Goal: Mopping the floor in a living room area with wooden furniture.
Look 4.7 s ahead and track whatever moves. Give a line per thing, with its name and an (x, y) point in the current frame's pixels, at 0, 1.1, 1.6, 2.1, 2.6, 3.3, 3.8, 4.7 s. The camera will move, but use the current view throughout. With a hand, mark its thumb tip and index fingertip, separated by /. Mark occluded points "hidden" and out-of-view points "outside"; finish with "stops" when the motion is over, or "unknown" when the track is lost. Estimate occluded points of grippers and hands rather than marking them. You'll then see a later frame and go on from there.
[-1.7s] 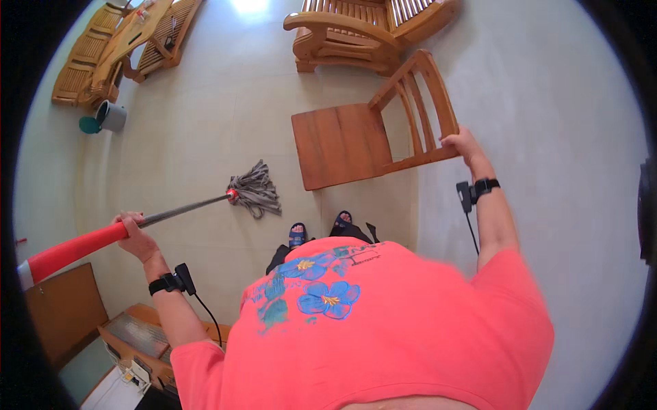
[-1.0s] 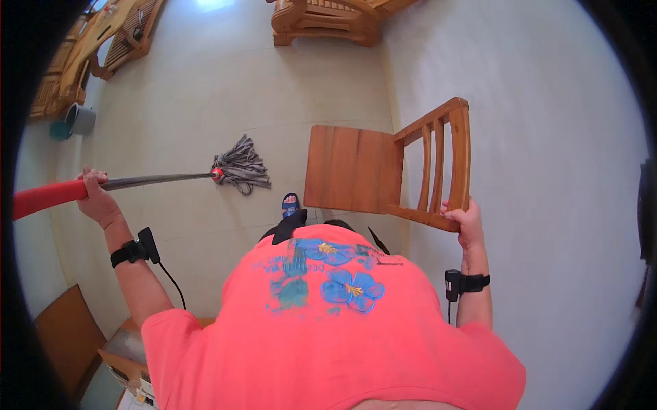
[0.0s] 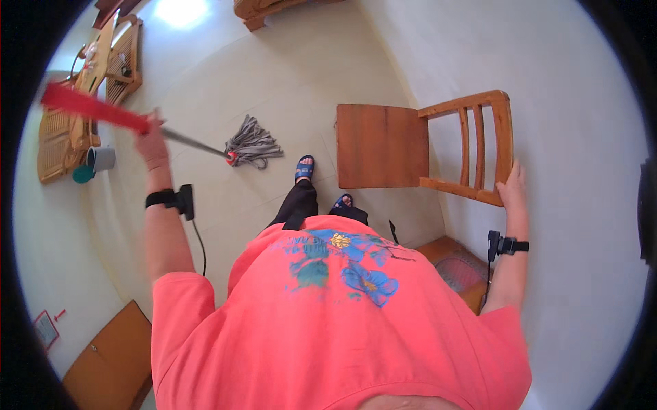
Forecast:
string mop with red grip: (180, 138) (297, 141) (375, 101) (364, 48) (305, 54) (202, 165) (274, 114) (285, 130)
left hand: (154, 112)/(151, 114) (305, 154)/(292, 153) (404, 127)/(396, 121) (396, 73)/(393, 68) (348, 64)/(339, 59) (222, 174)/(216, 174) (311, 114)/(305, 112) (330, 129)/(322, 123)
right hand: (499, 185)/(511, 167) (441, 113)/(427, 101) (589, 180)/(574, 159) (404, 91)/(419, 93) (458, 65)/(458, 48) (285, 105)/(272, 103) (460, 96)/(445, 87) (555, 84)/(542, 60)

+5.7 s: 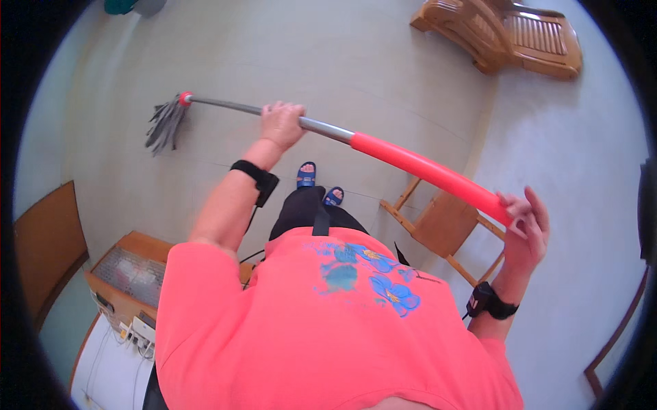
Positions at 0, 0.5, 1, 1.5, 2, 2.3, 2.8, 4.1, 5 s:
string mop with red grip: (287, 119) (449, 162) (381, 198) (201, 219) (365, 199) (488, 203) (523, 116) (446, 90) (408, 86)
left hand: (305, 124)/(298, 120) (453, 170)/(453, 162) (409, 213)/(403, 200) (222, 214)/(213, 206) (356, 208)/(347, 189) (453, 223)/(448, 204) (489, 134)/(492, 125) (419, 111)/(433, 111) (396, 93)/(404, 91)
right hand: (527, 221)/(523, 193) (550, 356)/(552, 336) (582, 320)/(593, 307) (348, 252)/(341, 229) (568, 308)/(585, 279) (573, 383)/(585, 362) (588, 230)/(582, 231) (380, 172)/(369, 183) (362, 147)/(366, 151)

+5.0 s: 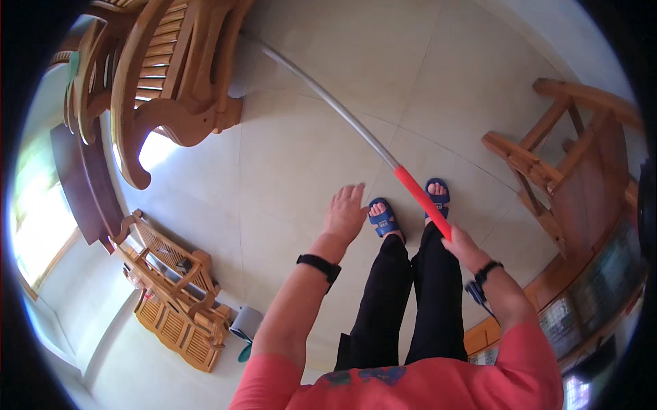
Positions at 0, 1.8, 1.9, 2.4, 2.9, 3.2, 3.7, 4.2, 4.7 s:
string mop with red grip: (344, 113) (368, 179) (377, 205) (316, 229) (220, 256) (273, 273) (192, 320) (100, 289) (84, 281)
left hand: (367, 209)/(362, 184) (405, 227)/(409, 208) (416, 263)/(422, 245) (357, 251)/(335, 222) (302, 250)/(262, 218) (414, 329)/(389, 279) (286, 328)/(260, 291) (108, 265)/(105, 250) (104, 246)/(101, 232)
right hand: (442, 239)/(449, 229) (506, 359)/(513, 354) (510, 392)/(519, 386) (505, 347)/(517, 331) (410, 375)/(401, 342) outside/(517, 406) unknown

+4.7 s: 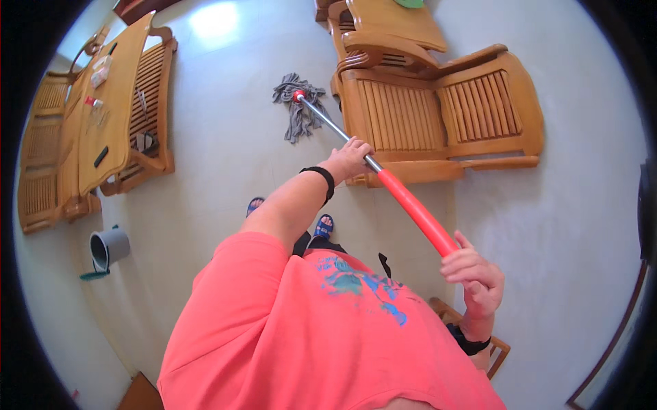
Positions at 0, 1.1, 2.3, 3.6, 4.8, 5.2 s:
string mop with red grip: (354, 146) (341, 244) (294, 101) (213, 222) (322, 103) (351, 227)
left hand: (370, 171)/(368, 154) (336, 288)/(345, 283) (295, 119)/(301, 109) (255, 223)/(245, 219) (339, 124)/(337, 110) (358, 220)/(354, 204)
right hand: (469, 276)/(455, 275) outside (330, 214)/(329, 227) (475, 138)/(454, 183) (343, 255)/(359, 256) (521, 393)/(509, 390)

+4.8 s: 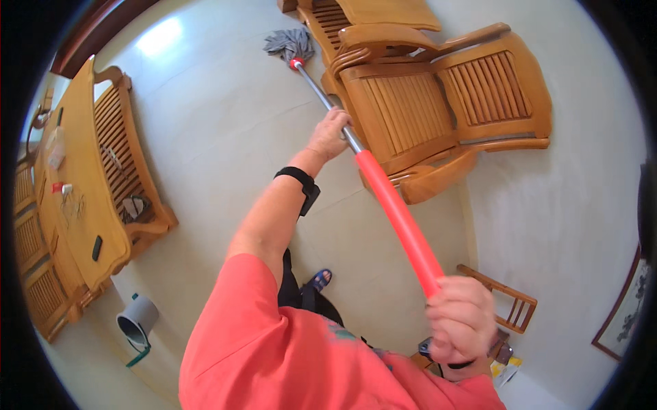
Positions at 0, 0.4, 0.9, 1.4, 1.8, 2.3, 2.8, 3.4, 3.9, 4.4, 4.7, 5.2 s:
string mop with red grip: (344, 128) (417, 282) (437, 389) outside outside outside outside outside outside (382, 399) (379, 388) (377, 381)
left hand: (355, 139)/(349, 124) (402, 249)/(395, 233) outside outside outside outside outside outside outside outside outside outside
right hand: (430, 332)/(444, 326) (573, 390)/(564, 388) (581, 388)/(570, 388) unknown

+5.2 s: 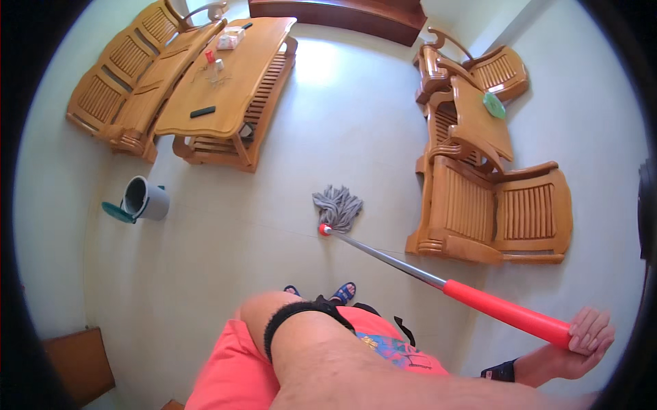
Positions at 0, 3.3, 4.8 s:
string mop with red grip: (416, 272) (340, 287) (381, 115)
left hand: outside (332, 291)/(323, 287) (378, 144)/(374, 143)

